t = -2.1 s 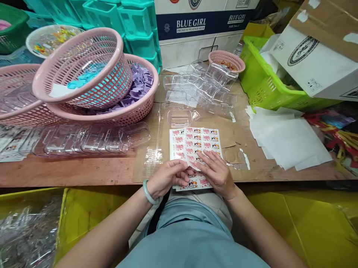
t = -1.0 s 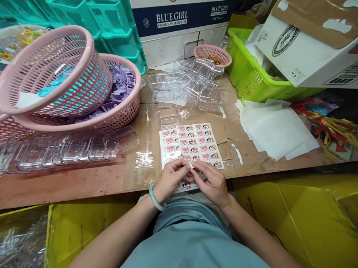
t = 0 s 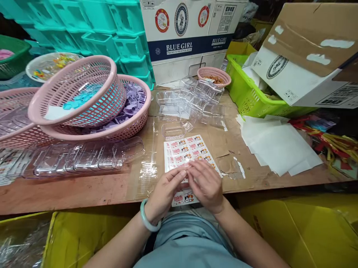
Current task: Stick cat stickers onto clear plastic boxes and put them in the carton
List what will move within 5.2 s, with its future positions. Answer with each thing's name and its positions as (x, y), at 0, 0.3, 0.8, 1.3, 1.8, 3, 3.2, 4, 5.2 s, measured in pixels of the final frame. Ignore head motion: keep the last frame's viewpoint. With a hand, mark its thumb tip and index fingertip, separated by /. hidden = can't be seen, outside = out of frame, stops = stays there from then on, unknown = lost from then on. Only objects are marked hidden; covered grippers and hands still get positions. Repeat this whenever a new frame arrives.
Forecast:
cat sticker sheet: (190, 158) (187, 163) (188, 166) stops
clear plastic box: (172, 130) (172, 130) (172, 130) (171, 128) (184, 165) (183, 177) (183, 177) (183, 176) (190, 173)
cat sticker: (188, 166) (185, 165) (184, 151) (209, 151) (201, 158) (182, 177) (182, 177) (183, 175) (192, 174)
left hand: (186, 172)/(190, 174) (180, 170)/(181, 172) (176, 152)/(180, 151) (163, 133)/(165, 128) (185, 173)/(181, 155) (187, 188)/(186, 164) (186, 188)/(185, 164) (184, 177)/(186, 166) (185, 179)/(185, 167)
right hand: (193, 177)/(187, 170) (193, 162)/(192, 156) (191, 150)/(190, 154) (213, 142)/(213, 143) (205, 155)/(204, 156) (184, 173)/(194, 185) (184, 174)/(195, 185) (185, 175)/(193, 187) (194, 172)/(205, 158)

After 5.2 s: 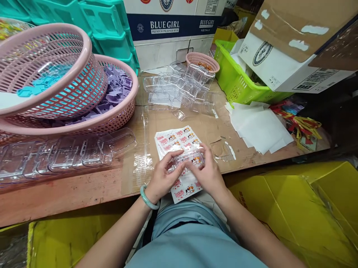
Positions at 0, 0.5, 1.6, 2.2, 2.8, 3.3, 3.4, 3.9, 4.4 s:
clear plastic box: (187, 159) (182, 160) (145, 118) stops
clear plastic box: (121, 142) (121, 142) (133, 139) stops
cat sticker: (190, 159) (181, 160) hidden hidden hidden hidden hidden hidden hidden
cat sticker: hidden hidden hidden hidden (175, 163) (177, 162) (177, 162) (203, 141) (171, 161)
left hand: (184, 165)/(183, 154) (174, 169)/(175, 158) (149, 145)/(150, 138) (179, 173)/(175, 178) (182, 170)/(182, 171) (181, 167)/(180, 166) (182, 167)/(181, 165) (179, 174)/(175, 164) (164, 161)/(168, 164)
right hand: (192, 158)/(201, 143) (185, 162)/(186, 144) (190, 172)/(185, 152) (188, 180)/(181, 167) (179, 168)/(172, 159) (180, 169)/(175, 156) (181, 166)/(175, 157) (211, 135)/(203, 133) (171, 171)/(180, 140)

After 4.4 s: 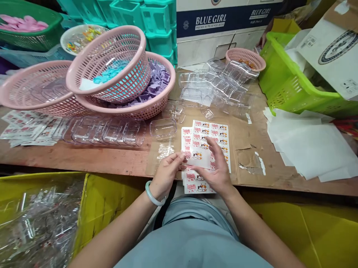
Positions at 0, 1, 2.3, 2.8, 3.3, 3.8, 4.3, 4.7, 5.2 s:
clear plastic box: (163, 129) (180, 137) (200, 158) (197, 160) (197, 160) (198, 159) (197, 158) (203, 158) (204, 158)
cat sticker: (194, 156) (217, 131) (211, 150) (203, 154) (202, 160) (202, 160) (201, 156) (205, 159) (206, 158)
left hand: (186, 154)/(189, 158) (181, 137)/(173, 140) (198, 170)/(202, 148) (197, 173)/(202, 149) (196, 173)/(202, 148) (196, 173)/(202, 148) (200, 160)/(202, 149) stops
right hand: (192, 166)/(206, 138) (216, 136)/(225, 120) (219, 152)/(215, 151) (204, 156)/(207, 164) (202, 157)/(205, 165) (202, 156)/(205, 164) (202, 157)/(202, 163) (213, 157)/(213, 147) (212, 158)/(226, 144)

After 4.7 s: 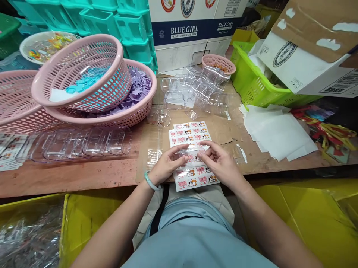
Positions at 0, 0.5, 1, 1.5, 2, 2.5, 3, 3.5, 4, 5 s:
clear plastic box: (191, 156) (192, 156) (162, 147) (150, 136) stops
cat sticker: (194, 156) (195, 156) (162, 146) hidden hidden hidden hidden hidden hidden hidden
cat sticker: hidden hidden hidden hidden hidden hidden (187, 155) (189, 152) (218, 134) (223, 136)
left hand: (189, 158)/(189, 147) (189, 159)/(189, 146) (161, 155)/(159, 141) (167, 156)/(163, 144) (181, 153)/(178, 151) (179, 154)/(174, 148) (191, 158)/(188, 159) (191, 159)/(191, 158) (184, 160)/(180, 153) (203, 106)/(198, 93)
right hand: (200, 153)/(200, 144) (199, 154)/(211, 140) (173, 140)/(169, 134) (193, 172)/(188, 161) (193, 180)/(188, 170) (195, 172)/(189, 168) (190, 160)/(185, 151) (191, 154)/(186, 151) (221, 135)/(218, 130) (227, 129)/(224, 132)

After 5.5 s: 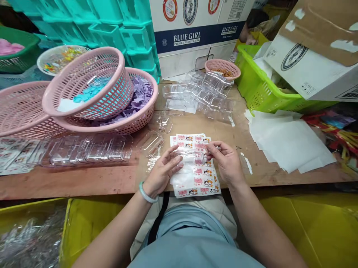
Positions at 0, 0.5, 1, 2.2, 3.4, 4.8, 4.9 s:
clear plastic box: (190, 155) (188, 159) (187, 157) (188, 157) (150, 136) (146, 137) (146, 137)
cat sticker: (201, 156) (191, 162) (189, 160) (189, 157) (150, 136) (146, 137) (146, 137)
left hand: (180, 156)/(179, 147) (180, 157)/(180, 149) (177, 155)/(179, 148) (184, 160)/(180, 148) (144, 142)/(135, 134) (172, 158)/(169, 154) (173, 159)/(171, 157)
right hand: (208, 145)/(207, 148) (191, 159)/(193, 162) (188, 157)/(190, 161) (187, 158)/(189, 161) (163, 133)/(160, 119) (184, 175)/(177, 171) (188, 176)/(180, 171)

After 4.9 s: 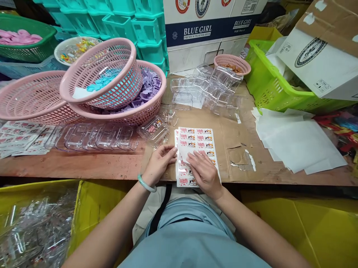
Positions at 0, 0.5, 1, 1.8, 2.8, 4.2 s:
cat sticker sheet: (197, 153) (196, 156) (196, 154) (193, 161) (189, 164) (189, 164)
clear plastic box: (182, 99) (182, 99) (182, 99) (182, 99) (185, 112) (190, 152)
cat sticker: hidden (186, 153) (189, 146) (193, 151) (214, 136) (192, 150)
left hand: (179, 149)/(176, 148) (186, 156)/(186, 162) (193, 152)/(191, 162) (186, 151)/(189, 154) (194, 113)/(188, 100) (189, 164)/(198, 139)
right hand: (192, 168)/(184, 162) (187, 157)/(183, 147) (196, 150)/(192, 145) (203, 150)/(204, 140) (222, 129)/(220, 133) (195, 145)/(196, 148)

